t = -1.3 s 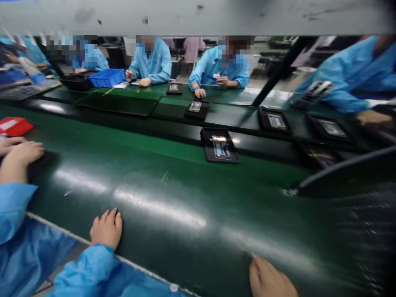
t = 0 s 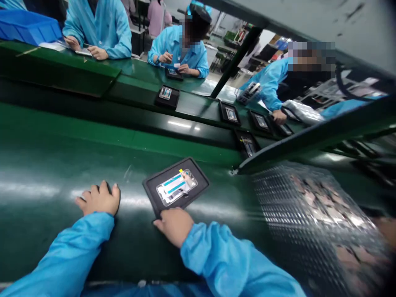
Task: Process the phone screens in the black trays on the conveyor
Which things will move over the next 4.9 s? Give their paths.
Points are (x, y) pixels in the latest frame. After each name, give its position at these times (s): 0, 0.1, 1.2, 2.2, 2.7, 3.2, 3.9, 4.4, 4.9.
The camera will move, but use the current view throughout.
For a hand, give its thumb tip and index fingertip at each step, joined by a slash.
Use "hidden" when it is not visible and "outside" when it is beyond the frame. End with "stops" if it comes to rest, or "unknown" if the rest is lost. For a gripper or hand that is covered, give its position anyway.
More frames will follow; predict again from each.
black tray with phone screen: (176, 186) (165, 203) (144, 224) (143, 227) (145, 229) (147, 227) (151, 225) (154, 226) (155, 226)
left hand: (116, 186)/(105, 183) (113, 187)/(105, 184) (123, 248)/(126, 234) (150, 264)/(153, 252) (147, 271)/(149, 257) (155, 240)/(160, 230) (159, 234)/(160, 230) stops
right hand: (156, 218)/(165, 219) (123, 242)/(134, 238) (160, 229)/(162, 216) (160, 225)/(157, 218) (153, 223)/(156, 221) (163, 234)/(164, 234) (166, 233)/(167, 235) (191, 218)/(186, 211) (183, 228)/(180, 219)

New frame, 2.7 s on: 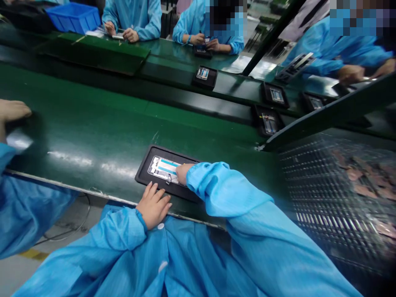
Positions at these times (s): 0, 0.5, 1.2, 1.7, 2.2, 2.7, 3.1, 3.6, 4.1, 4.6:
black tray with phone screen: (170, 172) (172, 169) (175, 170) (178, 170) (178, 169) (177, 169) (177, 169) (174, 171) (177, 175) (175, 176)
small white pry tool: hidden hidden hidden (199, 181) (195, 181) (193, 182) (190, 181) (194, 179) (195, 182) (193, 180)
left hand: (169, 204)/(170, 197) (176, 186)/(180, 181) (179, 183)/(180, 182) (177, 183)/(178, 182) (178, 183)/(178, 183) (178, 183)/(179, 183) (178, 183)/(179, 183) (177, 187)/(176, 187) (178, 179)/(179, 174) (175, 179)/(174, 178)
right hand: (174, 177)/(177, 176) (183, 184)/(183, 186) (185, 184)/(186, 187) (209, 172)/(204, 169) (201, 178)/(199, 173) (201, 179)/(196, 174) (194, 176)/(188, 174) (205, 169)/(199, 167) (204, 173)/(200, 169) (199, 169)/(195, 166)

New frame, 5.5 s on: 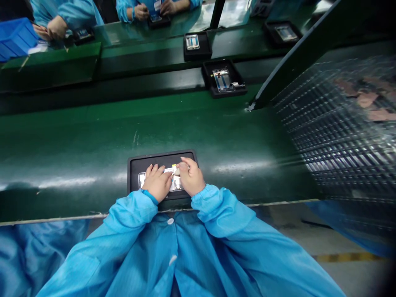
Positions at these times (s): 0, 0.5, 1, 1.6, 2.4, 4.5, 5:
small white pry tool: (178, 171) (185, 167) (193, 163) (191, 171) (190, 171) (187, 165) (187, 164)
left hand: (171, 177)/(171, 173) (169, 178)/(172, 175) (168, 175)/(170, 173) (170, 187)/(169, 180) (169, 182)/(170, 179) unknown
right hand: (181, 164)/(178, 158) (168, 170)/(164, 171) (200, 149)/(197, 149) (195, 158)/(194, 156) (194, 156)/(193, 155) (190, 151)/(190, 150) (191, 150)/(190, 149)

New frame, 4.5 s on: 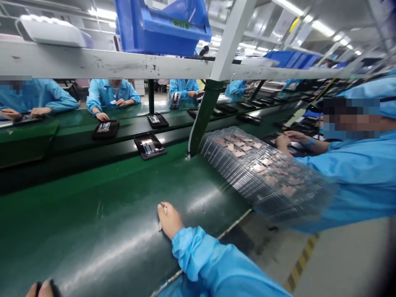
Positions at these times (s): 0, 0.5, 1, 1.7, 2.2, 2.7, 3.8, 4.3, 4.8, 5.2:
black tray with phone screen: (150, 146) (150, 146) (150, 146) (141, 145) (142, 149) (127, 238) (113, 265) (108, 273) (110, 268) (110, 267)
small white pry tool: (161, 222) (161, 221) (158, 220) hidden hidden hidden hidden hidden hidden (147, 241)
right hand: (160, 206)/(160, 204) (161, 205)/(160, 204) (156, 205)/(155, 203) (154, 163)/(157, 156) (147, 171)/(152, 168) outside/(107, 295) (150, 252)/(150, 250) (146, 259)/(148, 258) unknown

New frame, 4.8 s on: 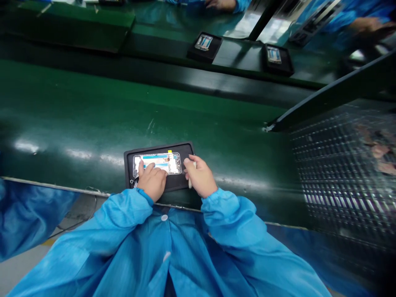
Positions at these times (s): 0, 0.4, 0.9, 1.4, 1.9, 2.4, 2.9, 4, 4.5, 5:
black tray with phone screen: (160, 167) (163, 166) (162, 167) (161, 167) (161, 167) (161, 167) (165, 166) (174, 165) (171, 164) (169, 163)
small white pry tool: hidden (181, 169) (179, 170) (180, 170) (179, 172) (179, 172) hidden (186, 168) (176, 159) (173, 158)
left hand: (165, 174)/(165, 177) (165, 174)/(165, 176) (166, 173)/(165, 178) (166, 174)/(166, 177) (166, 174)/(166, 176) (166, 175)/(167, 176) (165, 175)/(167, 176) (162, 162)/(162, 165) (163, 164)/(164, 160) (163, 164)/(165, 160)

